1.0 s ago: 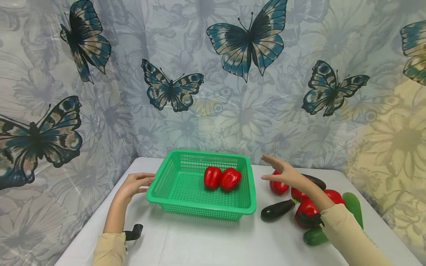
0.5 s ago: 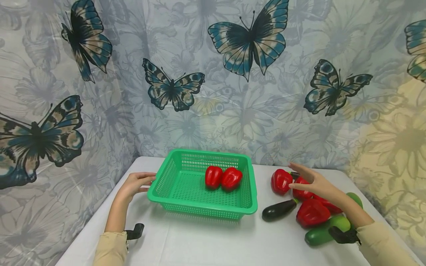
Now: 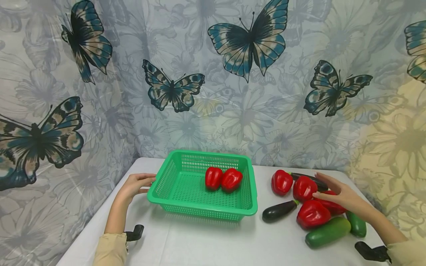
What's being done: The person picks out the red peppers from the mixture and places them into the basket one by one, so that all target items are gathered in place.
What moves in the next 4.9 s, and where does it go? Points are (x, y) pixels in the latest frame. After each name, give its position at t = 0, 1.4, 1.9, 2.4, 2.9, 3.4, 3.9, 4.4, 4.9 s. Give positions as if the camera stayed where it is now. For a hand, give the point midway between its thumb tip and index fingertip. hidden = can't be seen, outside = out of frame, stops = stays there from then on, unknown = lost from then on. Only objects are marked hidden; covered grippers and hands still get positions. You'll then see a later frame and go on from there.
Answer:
red bell pepper: (331, 202) (331, 201) (330, 200) (329, 197) (330, 189) (328, 184) (315, 178) (295, 173) (277, 171)
right hand: (322, 183) (342, 195) (339, 194) (338, 193) (340, 184) (338, 179) (324, 174) (301, 169) (285, 167)

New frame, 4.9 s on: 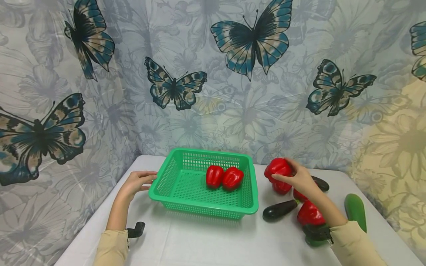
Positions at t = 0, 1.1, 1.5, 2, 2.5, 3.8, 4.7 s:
red bell pepper: (279, 170) (249, 171) (243, 173) (236, 178) (234, 183) (233, 191) (232, 194)
right hand: (286, 166) (254, 166) (247, 169) (240, 174) (237, 181) (236, 192) (235, 191)

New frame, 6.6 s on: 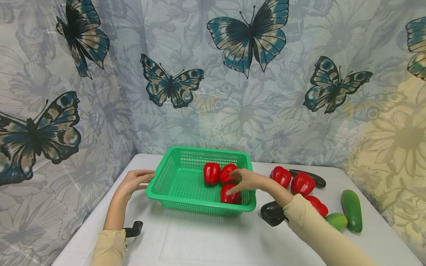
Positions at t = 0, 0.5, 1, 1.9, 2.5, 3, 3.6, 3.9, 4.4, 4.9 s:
red bell pepper: (313, 208) (313, 208) (313, 208) (313, 208) (313, 208) (313, 208) (311, 210) (311, 209) (311, 204) (305, 190)
right hand: (234, 184) (240, 179) (254, 175) (293, 184) (315, 195) (318, 203) (319, 205) (319, 205) (319, 199) (313, 186)

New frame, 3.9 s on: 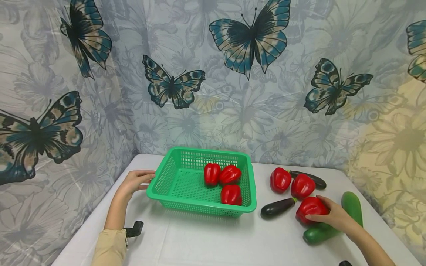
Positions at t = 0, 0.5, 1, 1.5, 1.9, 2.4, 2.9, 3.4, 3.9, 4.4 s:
red bell pepper: (311, 211) (311, 205) (305, 191) (291, 180) (277, 173) (262, 164) (249, 161) (236, 162) (224, 170) (218, 177)
right hand: (319, 206) (319, 200) (313, 188) (298, 178) (284, 170) (268, 161) (254, 158) (240, 158) (226, 166) (221, 173)

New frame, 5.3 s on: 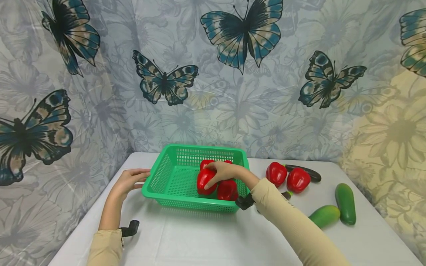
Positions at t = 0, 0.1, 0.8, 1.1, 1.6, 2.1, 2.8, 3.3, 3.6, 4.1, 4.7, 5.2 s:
right hand: (210, 178) (210, 179) (210, 179) (210, 180) (211, 182) (211, 185) (211, 187) (211, 184) (213, 181) (223, 173) (241, 160) (260, 156)

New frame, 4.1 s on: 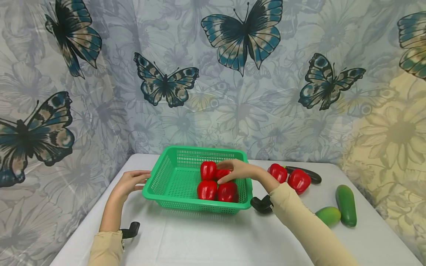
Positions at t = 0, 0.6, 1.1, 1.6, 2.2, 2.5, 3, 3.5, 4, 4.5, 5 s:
red bell pepper: (299, 182) (299, 182) (299, 182) (299, 182) (299, 182) (299, 182) (298, 182) (298, 182) (299, 181) (299, 173) (297, 164)
right hand: (223, 174) (241, 162) (261, 157) (280, 158) (298, 164) (302, 167) (306, 175) (305, 178) (306, 177) (308, 169) (306, 161)

